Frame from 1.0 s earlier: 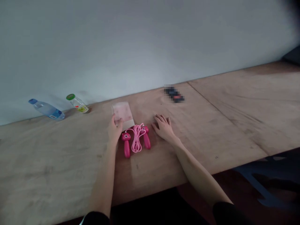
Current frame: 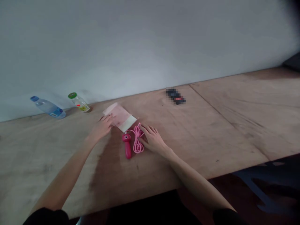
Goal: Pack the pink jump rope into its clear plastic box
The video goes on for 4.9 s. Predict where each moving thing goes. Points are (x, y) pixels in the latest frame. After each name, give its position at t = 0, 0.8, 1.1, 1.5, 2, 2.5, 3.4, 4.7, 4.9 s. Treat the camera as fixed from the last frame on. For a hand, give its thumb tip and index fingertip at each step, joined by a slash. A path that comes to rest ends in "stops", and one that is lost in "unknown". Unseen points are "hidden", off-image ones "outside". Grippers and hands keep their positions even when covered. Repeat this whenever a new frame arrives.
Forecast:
pink jump rope: (137, 139) (136, 139) (134, 139) (134, 135) (139, 131) (137, 139) (132, 140) (122, 142) (122, 144)
clear plastic box with pink flap: (120, 117) (113, 129) (102, 140) (102, 148) (115, 148) (122, 143) (115, 143) (125, 142) (125, 143)
left hand: (111, 126)/(116, 118) (116, 138)/(111, 118) (98, 153)/(96, 129) (94, 163)/(99, 136) (110, 163)/(112, 133) (122, 157)/(121, 128) (102, 138)/(102, 127) (110, 141)/(106, 130) (111, 139)/(110, 133)
right hand: (138, 137)/(137, 125) (134, 139)/(141, 131) (129, 145)/(138, 132) (132, 149)/(133, 131) (139, 143)/(138, 129) (141, 152)/(133, 138) (133, 151)/(127, 137) (131, 130)/(135, 121) (134, 140)/(139, 128)

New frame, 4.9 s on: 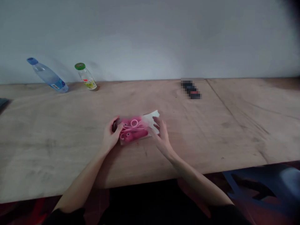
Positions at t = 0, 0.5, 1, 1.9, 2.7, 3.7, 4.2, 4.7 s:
pink jump rope: (133, 129) (139, 136) (142, 128) (151, 125) (153, 130) (155, 134) hidden hidden
clear plastic box with pink flap: (134, 129) (137, 133) (139, 125) (145, 120) (146, 124) (147, 128) (144, 121) (161, 158)
left hand: (122, 122)/(119, 116) (129, 127)/(126, 120) (133, 121)/(125, 113) (130, 113)/(129, 105) (129, 113)/(133, 114) (134, 127)/(138, 128) (134, 107)/(126, 108) (164, 157)/(168, 143)
right hand: (147, 127)/(152, 116) (147, 129)/(146, 126) (147, 122)/(148, 112) (163, 110)/(154, 105) (160, 112)/(151, 114) (155, 134)/(149, 127) (140, 135)/(139, 122) (166, 152)/(167, 134)

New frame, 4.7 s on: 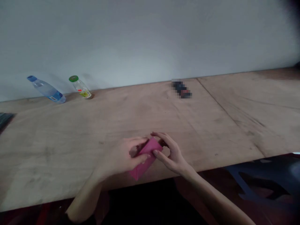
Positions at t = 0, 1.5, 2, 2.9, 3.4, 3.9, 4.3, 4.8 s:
clear plastic box with pink flap: (146, 157) (137, 113) (137, 114) (137, 114) (138, 115) (138, 117) stops
left hand: (149, 156)/(153, 143) (132, 124)/(130, 116) (126, 128)/(124, 118) (123, 123)/(123, 119) (126, 126)/(126, 118) (129, 131)/(126, 118) (132, 133)/(128, 116) (127, 126)/(127, 117)
right hand: (153, 152)/(152, 135) (148, 121)/(143, 117) (155, 122)/(152, 112) (154, 119)/(150, 119) (151, 124)/(148, 118) (151, 131)/(150, 130) (150, 128)/(146, 125) (148, 128)/(147, 127)

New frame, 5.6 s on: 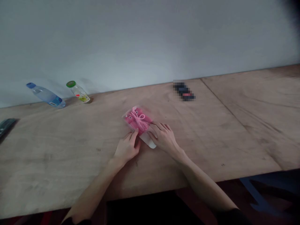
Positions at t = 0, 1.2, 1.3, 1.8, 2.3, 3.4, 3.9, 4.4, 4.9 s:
pink jump rope: (138, 120) (113, 116) (113, 117) (111, 116) (116, 119) (137, 128) (144, 136) (139, 134) (137, 137)
clear plastic box with pink flap: (138, 122) (115, 118) (115, 118) (114, 117) (115, 118) (118, 117) (114, 117) (90, 123) (86, 126)
left hand: (137, 139)/(139, 130) (122, 131)/(111, 115) (123, 131)/(111, 115) (124, 131)/(111, 116) (124, 131)/(111, 116) (126, 131)/(113, 115) (113, 124)/(104, 112) (81, 128)/(81, 117) (122, 138)/(120, 128)
right hand: (150, 131)/(147, 126) (116, 128)/(118, 120) (116, 128)/(118, 120) (115, 127)/(117, 119) (120, 129)/(118, 121) (144, 137)/(145, 136) (149, 148)/(150, 148) (140, 148)/(141, 147) (146, 148)/(143, 143)

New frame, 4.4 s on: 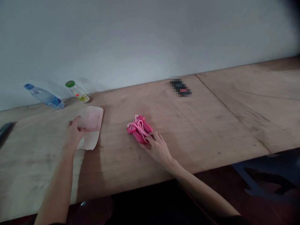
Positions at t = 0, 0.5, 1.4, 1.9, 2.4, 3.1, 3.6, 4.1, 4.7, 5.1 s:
left hand: (83, 128)/(81, 118) (125, 134)/(122, 125) (129, 128)/(128, 122) (127, 127)/(126, 121) (116, 125)/(112, 118) (118, 126)/(118, 120) (142, 139)/(143, 135) (144, 140)/(144, 137) stops
right hand: (142, 143)/(143, 142) (148, 142)/(145, 137) (144, 125)/(143, 117) (147, 124)/(146, 115) (157, 116)/(158, 108) (154, 118)/(155, 110) (139, 126)/(141, 127) (140, 125)/(142, 127) (144, 126)/(143, 126) (141, 126)/(143, 128)

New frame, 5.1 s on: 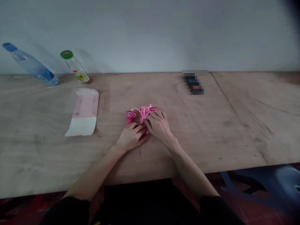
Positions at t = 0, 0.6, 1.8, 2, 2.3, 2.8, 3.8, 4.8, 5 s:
left hand: (147, 135)/(147, 131) (147, 135)/(147, 132) (146, 133)/(148, 130) (146, 133)/(149, 132) (146, 132)/(149, 131) (147, 132)/(149, 130) (142, 119)/(143, 120) (134, 122)/(136, 122) (134, 121)/(135, 117)
right hand: (145, 119)/(147, 121) (147, 120)/(148, 121) (147, 117)/(145, 116) (146, 118)/(145, 118) (147, 119)/(145, 118) (150, 120)/(149, 122) (147, 120)/(147, 120) (153, 123)/(152, 122) (154, 122)/(152, 122)

